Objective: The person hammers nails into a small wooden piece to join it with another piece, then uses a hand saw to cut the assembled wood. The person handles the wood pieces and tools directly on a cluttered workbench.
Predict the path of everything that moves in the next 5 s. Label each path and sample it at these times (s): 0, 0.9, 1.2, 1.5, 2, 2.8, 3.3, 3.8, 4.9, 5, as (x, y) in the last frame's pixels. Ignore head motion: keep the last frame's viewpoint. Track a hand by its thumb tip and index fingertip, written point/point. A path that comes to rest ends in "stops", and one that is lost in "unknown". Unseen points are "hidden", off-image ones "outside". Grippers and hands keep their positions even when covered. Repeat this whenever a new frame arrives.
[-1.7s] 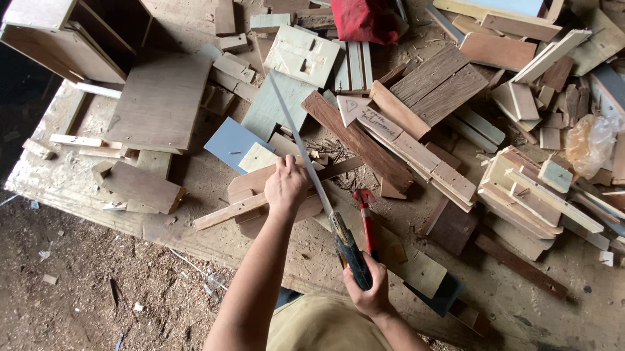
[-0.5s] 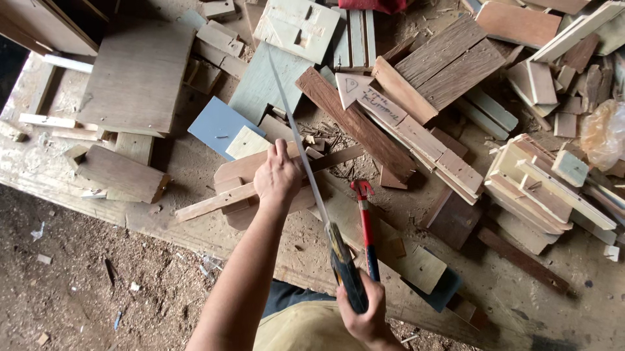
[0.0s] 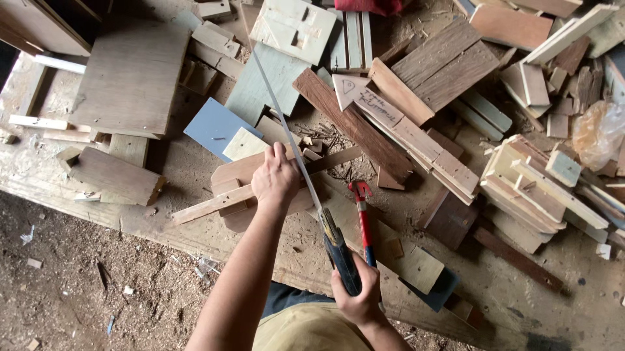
hand saw with black and yellow handle: (314, 197) (319, 194) (318, 197) (319, 199) (315, 193) (317, 194) (318, 190) (314, 184) (312, 186) (309, 187)
right hand: (337, 267)/(339, 268) (341, 270)/(341, 271) (337, 274)/(337, 273) (338, 272)/(340, 276) (337, 273)/(338, 273) (335, 275)/(334, 272) (334, 271)/(337, 264) (331, 255)/(344, 239) (325, 272)/(327, 268) (326, 274)/(325, 273)

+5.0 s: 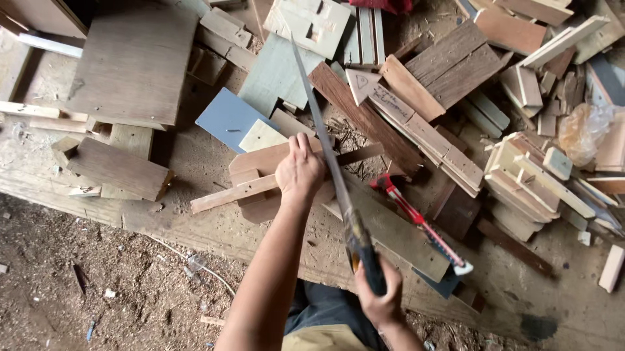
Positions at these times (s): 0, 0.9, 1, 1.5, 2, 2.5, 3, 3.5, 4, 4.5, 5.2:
hand saw with black and yellow handle: (338, 183) (345, 175) (346, 196) (349, 203) (343, 189) (343, 192) (342, 189) (341, 184) (343, 189) (349, 198) (329, 144)
right hand: (359, 268)/(358, 268) (364, 261)/(363, 261) (363, 281)/(365, 278) (375, 285)/(373, 277) (367, 269)/(373, 259) (365, 272)/(364, 267) (365, 273)/(374, 268) (366, 265)/(364, 263) (363, 274)/(362, 266) (369, 281)/(368, 272) (347, 228)/(345, 222)

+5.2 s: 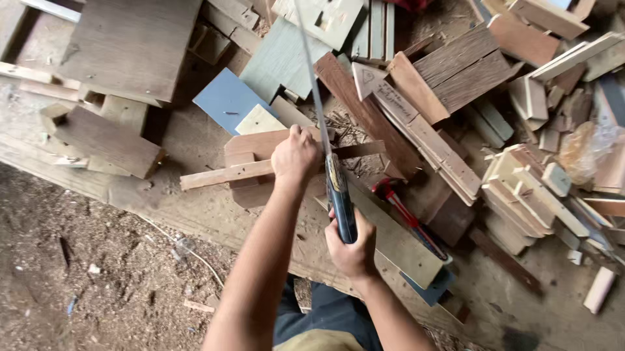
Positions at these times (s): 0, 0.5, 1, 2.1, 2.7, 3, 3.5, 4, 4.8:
hand saw with black and yellow handle: (325, 141) (335, 150) (331, 143) (332, 179) (336, 201) (328, 150) (329, 157) (328, 152) (336, 200)
right hand: (335, 227)/(334, 221) (356, 227)/(353, 227) (346, 229)/(344, 223) (346, 262)/(345, 257) (351, 297)/(352, 282) (343, 239)/(339, 235) (341, 242)/(340, 242) (337, 233)/(337, 231) (345, 282)/(345, 279)

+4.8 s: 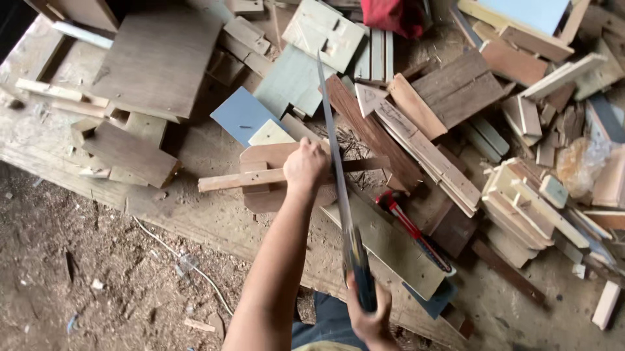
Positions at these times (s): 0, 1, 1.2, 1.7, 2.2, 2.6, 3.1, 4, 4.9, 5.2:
hand saw with black and yellow handle: (343, 200) (350, 163) (344, 175) (349, 203) (357, 207) (349, 182) (347, 178) (346, 164) (367, 166) (376, 170)
wooden assembly of rounded boards with a long nailed strip: (290, 175) (295, 171) (294, 172) (292, 170) (295, 171) (297, 173) (296, 170) (295, 167) (311, 190) (316, 201)
left hand: (320, 147)/(317, 149) (323, 148)/(321, 152) (327, 146)/(324, 148) (323, 146)/(318, 147) (324, 147)/(318, 145) (324, 148)/(320, 151) (322, 146)/(317, 151) (322, 146)/(317, 146) (334, 183)/(328, 171) (344, 184)/(331, 188)
right hand: (350, 280)/(349, 276) (344, 240)/(344, 238) (346, 231)/(344, 228) (354, 282)/(353, 275) (370, 283)/(368, 279) (357, 271)/(359, 267) (355, 269)/(356, 263) (347, 229)/(349, 227) (390, 221)/(385, 224) (407, 213)/(402, 221)

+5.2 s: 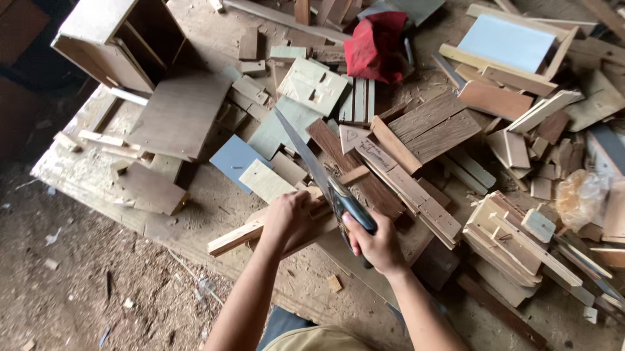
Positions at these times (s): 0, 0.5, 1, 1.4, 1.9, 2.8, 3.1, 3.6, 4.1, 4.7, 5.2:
hand saw with black and yellow handle: (323, 183) (309, 181) (299, 182) (309, 194) (313, 191) (307, 178) (319, 211) (318, 208) (325, 216) (312, 196) (311, 183)
wooden assembly of rounded boards with a long nailed strip: (288, 214) (276, 202) (274, 209) (284, 216) (282, 220) (276, 214) (276, 213) (276, 211) (279, 217) (275, 211) (274, 212)
left hand: (315, 201)/(304, 205) (299, 198)/(297, 188) (296, 179)/(288, 161) (296, 187)/(286, 172) (295, 190)/(289, 185) (298, 187)/(287, 177) (295, 182)/(289, 180) (293, 180)/(289, 178) (295, 181)/(291, 178) stops
right hand: (348, 223)/(348, 231) (323, 239)/(322, 237) (321, 244)/(318, 246) (341, 250)/(336, 255) (349, 252)/(345, 259) (339, 241)/(335, 251) (352, 275)/(345, 282) (342, 267)/(336, 273) (354, 279)/(346, 284) (340, 270)/(334, 273) (344, 255)/(337, 260)

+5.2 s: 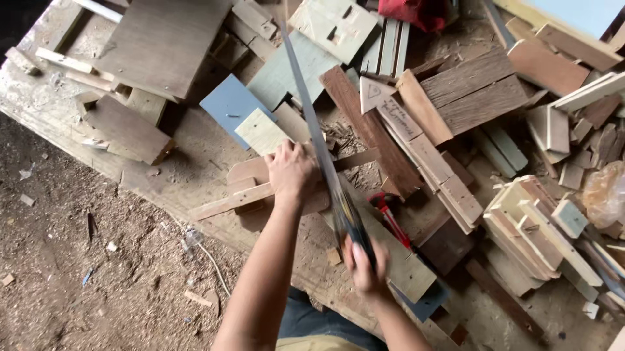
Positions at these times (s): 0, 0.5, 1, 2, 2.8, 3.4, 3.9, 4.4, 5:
hand saw with black and yellow handle: (324, 161) (326, 166) (325, 166) (326, 174) (343, 220) (340, 209) (336, 212) (336, 214) (343, 206)
wooden assembly of rounded boards with a long nailed strip: (277, 188) (278, 187) (278, 185) (278, 187) (282, 181) (282, 179) (282, 176) (282, 176) (289, 177)
left hand: (307, 152)/(298, 148) (304, 150)/(299, 145) (304, 148)/(296, 145) (304, 149)/(298, 151) (304, 143)/(301, 146) (307, 141)/(303, 142) (308, 142)/(303, 144) (309, 141)/(305, 142) (320, 145)/(313, 136)
right hand: (358, 248)/(349, 251) (354, 251)/(347, 257) (355, 239)/(344, 245) (358, 257)/(350, 261) (380, 317)/(372, 315) (370, 297)/(361, 300) (357, 299)/(348, 301) (363, 312)/(355, 307) (356, 290)/(346, 290)

